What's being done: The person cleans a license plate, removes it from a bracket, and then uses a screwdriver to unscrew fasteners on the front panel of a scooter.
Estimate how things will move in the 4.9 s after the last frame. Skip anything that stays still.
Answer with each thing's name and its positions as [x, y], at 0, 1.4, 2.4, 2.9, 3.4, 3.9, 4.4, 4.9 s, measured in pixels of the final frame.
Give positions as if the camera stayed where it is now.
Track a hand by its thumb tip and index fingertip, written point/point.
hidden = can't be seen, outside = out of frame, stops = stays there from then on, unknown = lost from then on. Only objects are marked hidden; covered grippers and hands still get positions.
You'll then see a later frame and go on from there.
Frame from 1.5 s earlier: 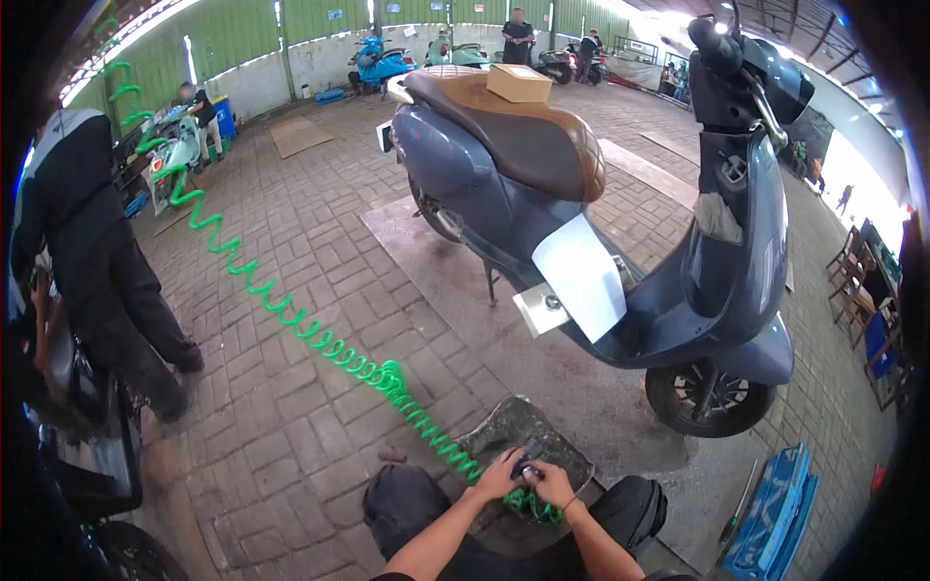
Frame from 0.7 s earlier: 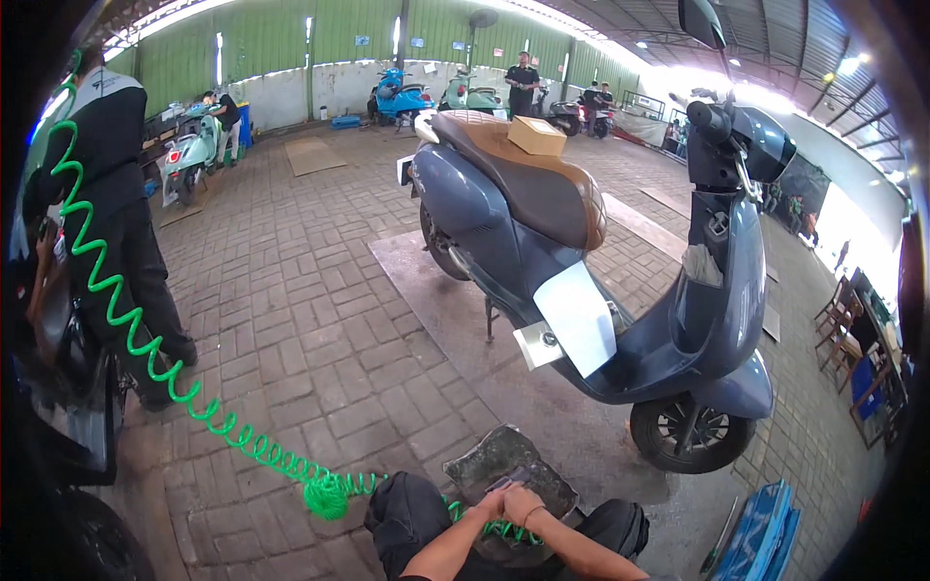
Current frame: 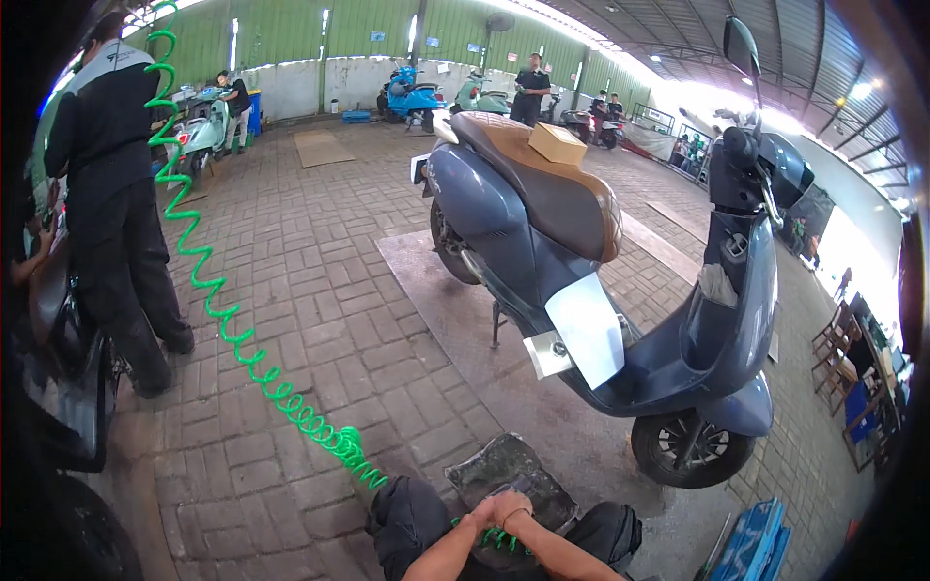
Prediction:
green coiled air hose: [344, 442] [327, 444] [352, 473] [348, 467] [353, 470] [354, 474] [351, 460] [381, 472]
left hand: [514, 514]/[524, 493] [511, 508]/[520, 492] [519, 516]/[533, 495] [521, 515]/[532, 495] [525, 513]/[533, 493] [524, 511]/[535, 493] [515, 506]/[516, 480] [497, 500]/[508, 492]
right hand: [497, 510]/[503, 506] [501, 502]/[504, 503] [528, 522]/[535, 521] [521, 518]/[530, 519] [522, 514]/[532, 515] [529, 513]/[540, 513] [531, 519]/[531, 519] [636, 521]/[636, 514]

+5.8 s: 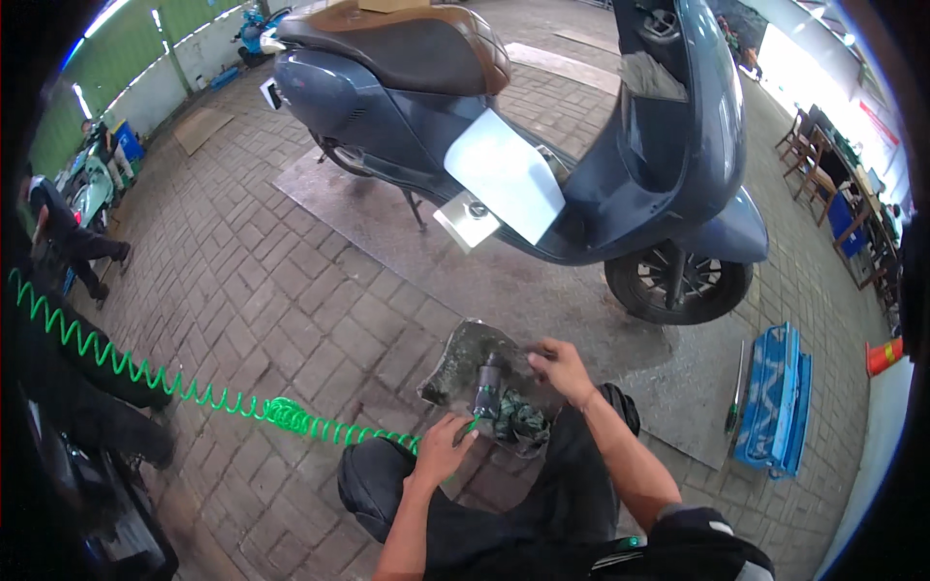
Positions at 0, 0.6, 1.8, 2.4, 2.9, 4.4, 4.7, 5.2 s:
green coiled air hose: [286, 415] [315, 436] [325, 415] [334, 412] [322, 427] [316, 420] [316, 436] [320, 437]
white paper sheet: [504, 174] [504, 174] [466, 344] [426, 354] [425, 350] [470, 372] [458, 374] [447, 371]
license plate with metal bracket: [475, 212] [484, 212] [509, 368] [470, 368] [468, 366] [426, 354] stops
left hand: [475, 434]/[470, 421] [454, 440]/[450, 432] [509, 435]/[502, 431] [514, 441]/[506, 432] [513, 442]/[508, 432] [517, 441]/[509, 432] [503, 448]/[493, 442] [504, 451]/[494, 441]
right hand: [531, 359]/[525, 351] [485, 218]/[496, 213] [524, 350]/[518, 338] [478, 353]/[475, 347] [474, 350]/[471, 338] [465, 354]/[455, 319] [461, 358]/[435, 333] [441, 341]/[436, 331]

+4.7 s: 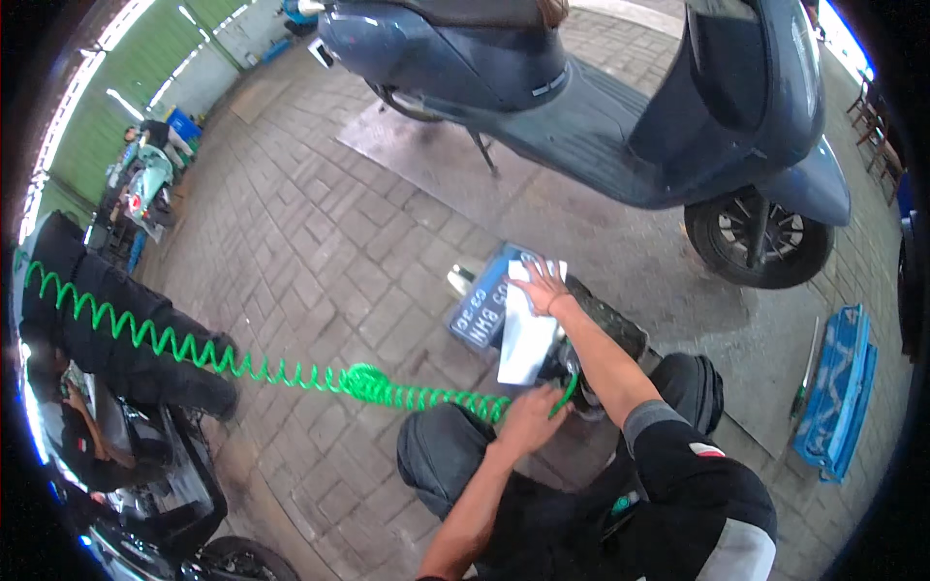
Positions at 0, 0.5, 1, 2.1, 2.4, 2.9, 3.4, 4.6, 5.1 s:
green coiled air hose: [365, 383] [369, 386] [357, 363] [369, 368] stops
white paper sheet: [529, 322] [517, 319] [491, 309] [507, 303] [500, 296] [478, 287] [499, 286] [493, 236] [507, 241]
license plate with metal bracket: [490, 302] [490, 302] [490, 302] [562, 318] [562, 316] [556, 307] [545, 316] stops
left hand: [567, 406]/[558, 398] [568, 409]/[560, 398] [571, 414]/[564, 403] [496, 335]/[448, 315] [465, 312]/[455, 307] [441, 299]/[435, 296] [456, 297]/[452, 292] [464, 272]/[464, 265] [473, 282]/[469, 274]
right hand: [533, 306]/[507, 278] [513, 287]/[508, 276] [496, 268]/[497, 253] [546, 307]/[557, 294] [546, 313]/[556, 298] [550, 312]/[555, 297] [523, 303]/[537, 289] [523, 256]/[532, 251] [546, 269]/[557, 252]

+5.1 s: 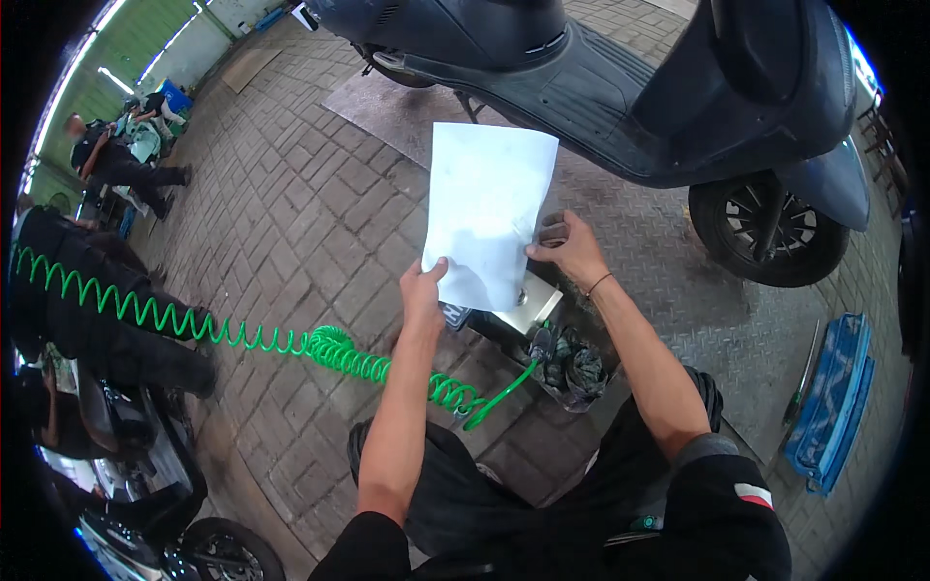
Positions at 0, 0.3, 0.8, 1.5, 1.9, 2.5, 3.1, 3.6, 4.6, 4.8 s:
white paper sheet: [487, 214] [491, 227] [480, 235] [466, 238] [481, 236] [480, 265] [469, 270] [456, 249] [464, 255] [471, 252]
left hand: [448, 258]/[445, 249] [450, 260]/[447, 252] [446, 263]/[443, 254] [439, 265]/[436, 255] [445, 264]/[441, 255] [440, 267]/[436, 257] [425, 263]/[419, 254] [416, 270]/[411, 264] [466, 266]/[448, 248] [471, 264]/[454, 246]
right hand: [530, 246]/[544, 228] [532, 248]/[541, 230] [520, 264]/[530, 250] [501, 264]/[512, 252] [518, 253]/[530, 243] [529, 245]/[536, 244] [532, 237]/[536, 236] [503, 272]/[506, 275] [492, 289]/[498, 289] [488, 272]/[492, 283]

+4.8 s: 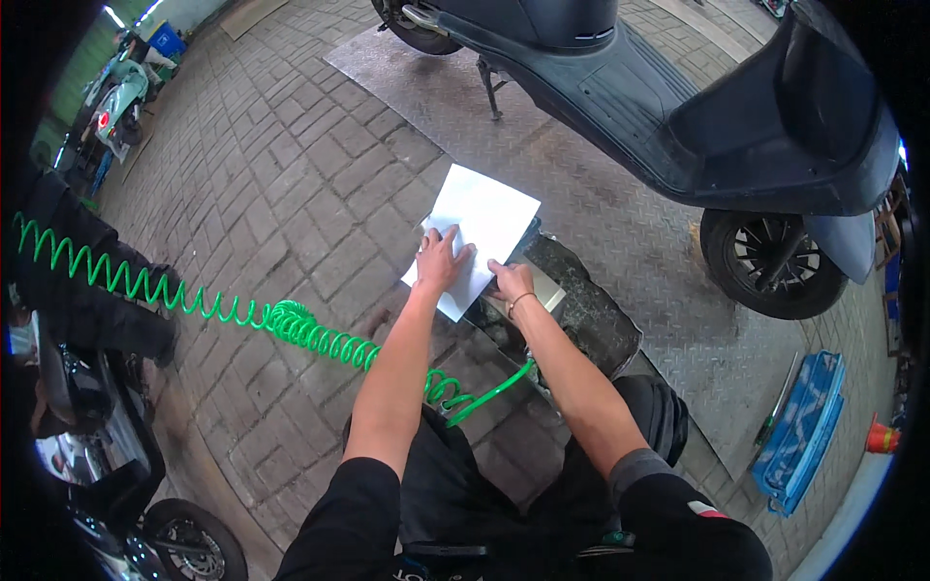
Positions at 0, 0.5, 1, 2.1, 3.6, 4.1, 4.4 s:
white paper sheet: [474, 235] [470, 240] [466, 236] [476, 265] stops
long green-handled screwdriver: [779, 399] [779, 399] [779, 399] [779, 399] [779, 399] [773, 391] [781, 381]
left hand: [473, 249]/[455, 227] [468, 247]/[454, 226] [507, 244]/[510, 224] [570, 382]/[567, 369] outside [822, 433]/[815, 434] [820, 439]/[813, 440]
right hand: [489, 260]/[490, 271] [491, 268]/[490, 273] [503, 257]/[506, 263] [631, 399]/[629, 361] [790, 546]/[788, 539] [748, 428]/[754, 427] [759, 420]/[764, 419]

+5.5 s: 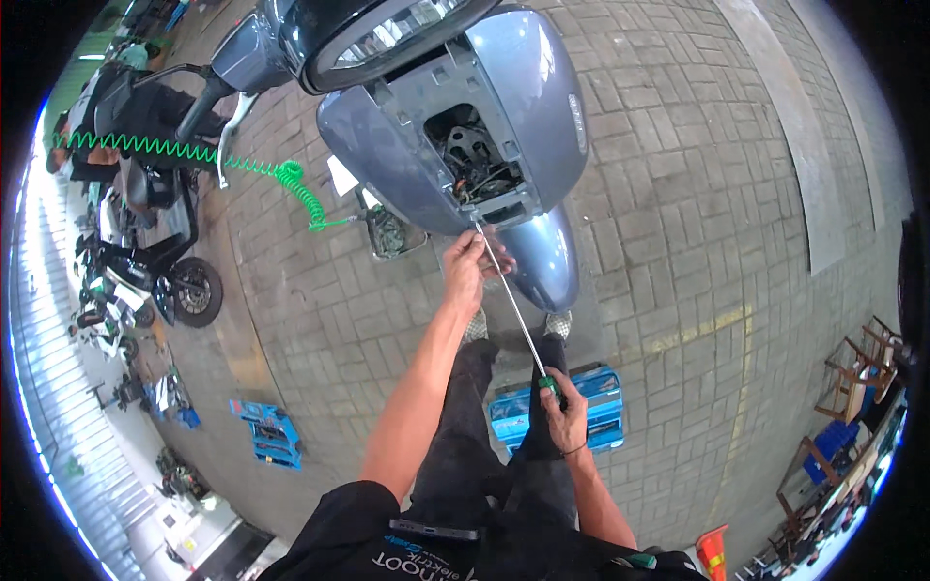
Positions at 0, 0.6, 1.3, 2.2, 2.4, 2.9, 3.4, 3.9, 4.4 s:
left hand: [483, 232]/[496, 228] [479, 230]/[493, 228] [481, 228]/[494, 227] [488, 242]/[496, 249] [495, 248]/[500, 252] [500, 257]/[506, 260] [502, 255]/[508, 260] [498, 258]/[502, 265] [491, 257]/[503, 262]
right hand: [546, 389]/[549, 374] [536, 390]/[538, 374] [544, 389]/[540, 375] [547, 403]/[528, 395] [540, 407]/[549, 391] [543, 409]/[554, 397] [544, 412]/[566, 383] [535, 412]/[543, 396] [514, 355]/[510, 347]

